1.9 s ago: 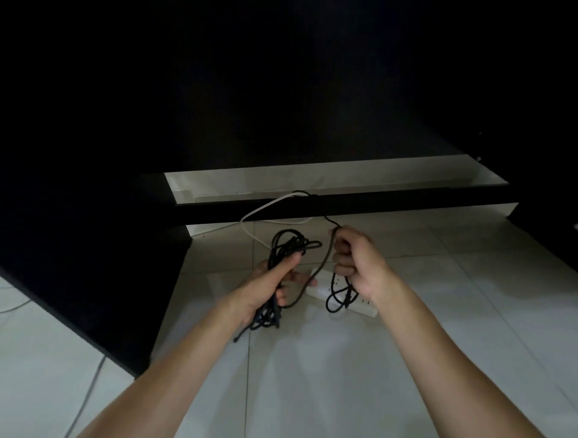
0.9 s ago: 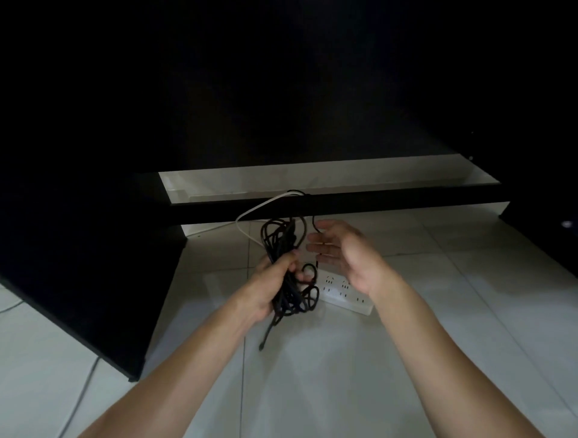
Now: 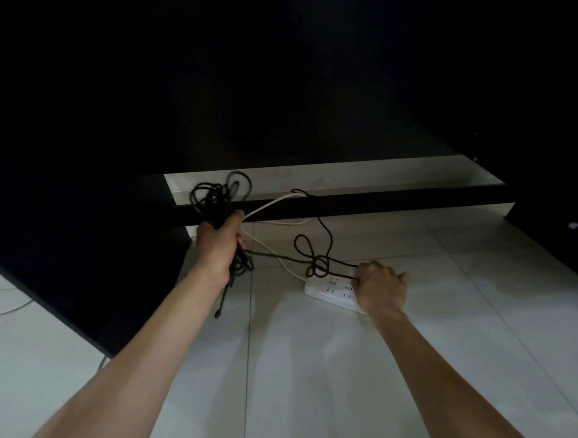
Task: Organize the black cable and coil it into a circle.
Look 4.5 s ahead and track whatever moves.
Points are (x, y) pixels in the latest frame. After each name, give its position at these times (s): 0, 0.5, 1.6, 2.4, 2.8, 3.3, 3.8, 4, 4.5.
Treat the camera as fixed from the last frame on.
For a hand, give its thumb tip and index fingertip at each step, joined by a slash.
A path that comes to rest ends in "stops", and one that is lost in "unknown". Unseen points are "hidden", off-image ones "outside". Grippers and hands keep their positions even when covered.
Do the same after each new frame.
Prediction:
black cable: (224, 223) (224, 223) (213, 235) (277, 281) (277, 277) (269, 266) (258, 258) (254, 253) (228, 237)
white cable tie: hidden hidden hidden (310, 316) (309, 313) (311, 285) (321, 309) (305, 306) (283, 304)
left hand: (240, 211)/(236, 218) (243, 205)/(235, 212) (232, 231)/(229, 228) (298, 286)/(292, 284) (306, 276)/(302, 271) (294, 259)/(298, 260) (278, 246)/(275, 241) (273, 238)/(271, 237) (243, 226)/(243, 223)
right hand: (358, 275)/(361, 272) (341, 300)/(337, 287) (327, 304)/(324, 302) (317, 261)/(310, 253) (319, 263)/(307, 246) (323, 266)/(310, 247) (328, 254)/(346, 234) (302, 271)/(311, 253) (366, 272)/(354, 263)

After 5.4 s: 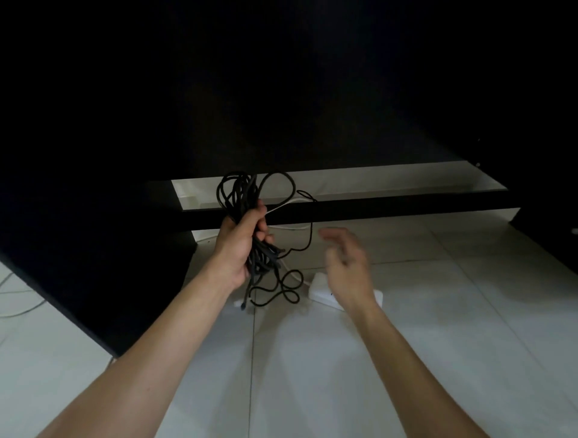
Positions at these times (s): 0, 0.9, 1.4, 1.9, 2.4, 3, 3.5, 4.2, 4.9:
black cable: (250, 226) (294, 269) (287, 280) (241, 239) (298, 300) (293, 276) (261, 258) (241, 251) (209, 242)
white cable tie: (240, 303) (309, 321) (380, 340) (326, 327) (341, 347) (348, 348) (346, 314) (262, 351) (351, 344)
left hand: (266, 206)/(265, 207) (322, 251)/(323, 253) (312, 273)/(310, 283) (250, 206)/(254, 223) (324, 286)/(311, 321) (302, 254)/(313, 266) (273, 232)/(277, 238) (251, 226)/(250, 237) (212, 218)/(208, 223)
right hand: (331, 252)/(319, 231) (328, 230)/(316, 238) (333, 244)/(339, 236) (319, 278)/(316, 296) (331, 224)/(321, 249) (298, 265)/(300, 283) (323, 263)/(298, 260) (338, 273)/(327, 275) (287, 301)/(300, 315)

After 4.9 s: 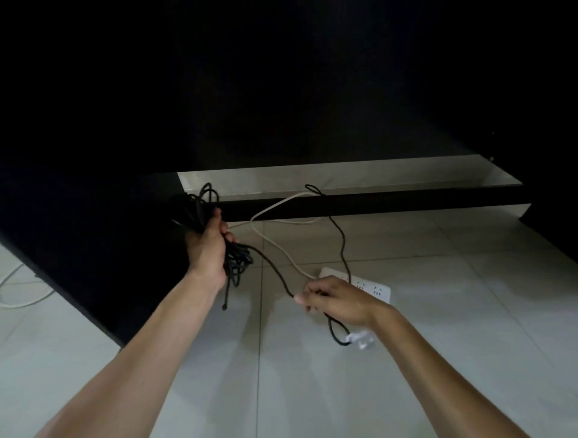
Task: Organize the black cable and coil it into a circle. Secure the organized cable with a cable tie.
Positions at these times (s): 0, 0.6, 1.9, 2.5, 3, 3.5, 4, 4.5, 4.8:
black cable: (217, 235) (292, 281) (262, 267) (296, 278) (295, 277) (299, 279) (261, 253) (271, 249) (257, 246)
white cable tie: (360, 339) (343, 291) hidden (352, 224) (359, 239) (360, 249) (333, 262) (294, 317) (269, 289)
left hand: (220, 211)/(216, 215) (328, 268)/(329, 275) (267, 239)/(273, 251) (322, 248)/(322, 266) (326, 257)/(319, 265) (329, 258)/(324, 270) (273, 244)/(272, 238) (283, 246)/(284, 244) (276, 237)/(273, 241)
right hand: (295, 295)/(308, 309) (323, 226)/(320, 243) (323, 264)/(315, 266) (321, 252)/(322, 250) (323, 244)/(330, 248) (325, 248)/(332, 250) (344, 261)/(345, 255) (308, 280)/(311, 288) (299, 292)/(300, 295)

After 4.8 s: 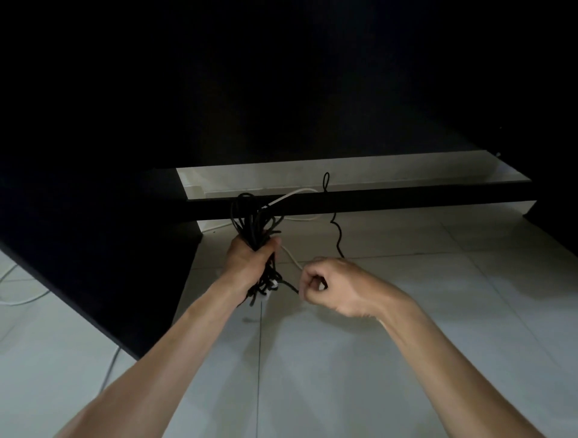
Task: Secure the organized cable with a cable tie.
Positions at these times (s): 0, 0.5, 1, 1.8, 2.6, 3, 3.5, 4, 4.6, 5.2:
black cable: (258, 245) (244, 242) (271, 255) (274, 260) (280, 257) (288, 257) (302, 278) (306, 281) (309, 277) (307, 282)
white cable tie: (270, 288) (272, 266) (315, 287) (314, 282) (301, 269) (305, 260) (319, 264) (337, 258) hidden hidden
left hand: (277, 235)/(274, 239) (261, 230)/(253, 229) (291, 230)/(292, 236) (283, 231)/(290, 243) (294, 234)/(301, 226) (301, 232)/(310, 227) (314, 251)/(326, 247) (323, 256)/(334, 257) (325, 254)/(338, 253) (317, 253)/(320, 254)
right hand: (301, 291)/(302, 295) (310, 281)/(315, 285) (321, 291)/(317, 292) (302, 266)/(309, 280) (314, 277)/(309, 285) (314, 263)/(315, 250) (309, 261)/(310, 257) (336, 251)/(342, 259) (332, 256)/(310, 268) (301, 299)/(289, 273)

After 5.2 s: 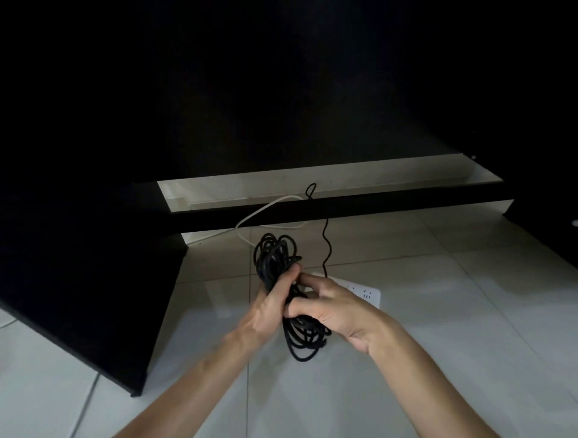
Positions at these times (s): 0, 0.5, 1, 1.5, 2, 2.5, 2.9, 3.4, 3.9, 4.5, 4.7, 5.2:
black cable: (291, 294) (302, 274) (308, 273) (307, 268) (308, 272) (298, 280) (295, 281) (286, 279) (293, 275) (294, 271) (293, 273) (307, 291)
white cable tie: hidden hidden hidden hidden hidden (299, 284) (299, 289) (294, 292) (301, 283) (306, 277) (304, 279) (307, 292)
left hand: (299, 264)/(304, 264) (307, 268)/(313, 280) (312, 271)/(300, 301) (303, 262)/(297, 290) (301, 273)/(303, 294) (299, 271)/(310, 290) (293, 274)/(297, 314) (289, 261)/(301, 281) (294, 261)/(304, 273) (300, 259)/(306, 272) (298, 260)/(306, 269) (307, 276)/(312, 285)
right hand: (285, 312)/(272, 285) (297, 282)/(301, 279) (302, 285)/(311, 279) (300, 279)/(301, 273) (308, 280)/(303, 269) (298, 291)/(293, 270) (303, 287)/(294, 270) (301, 287)/(292, 268) (300, 285)/(304, 273) (311, 266)/(307, 271) (306, 267)/(316, 263) (309, 285)/(310, 296)

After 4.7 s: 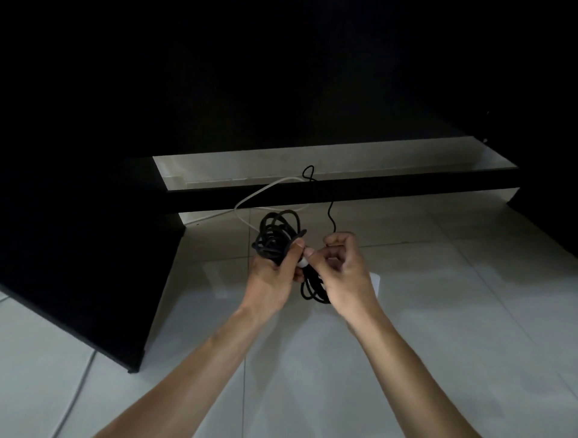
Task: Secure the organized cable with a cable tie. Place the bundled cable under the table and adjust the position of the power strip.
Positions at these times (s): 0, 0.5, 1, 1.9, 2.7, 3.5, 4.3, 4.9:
black cable: (293, 255) (306, 274) (312, 264) (307, 266) (313, 236) (334, 172) (332, 204) (332, 207)
white cable tie: (303, 261) (306, 274) (313, 258) (305, 260) (316, 226) hidden (330, 205) (330, 205)
left hand: (298, 241)/(306, 250) (307, 258)/(311, 268) (311, 260)/(314, 258) (300, 256)/(310, 260) (308, 217)/(313, 228) (319, 198)/(318, 194) (309, 226)/(314, 224) (305, 272)/(307, 268)
right hand: (306, 249)/(316, 245) (309, 267)/(309, 278) (325, 258)/(313, 261) (306, 261)/(310, 269) (314, 229)/(304, 236) (353, 168)/(344, 174) (354, 156)/(344, 155) (363, 272)/(357, 267)

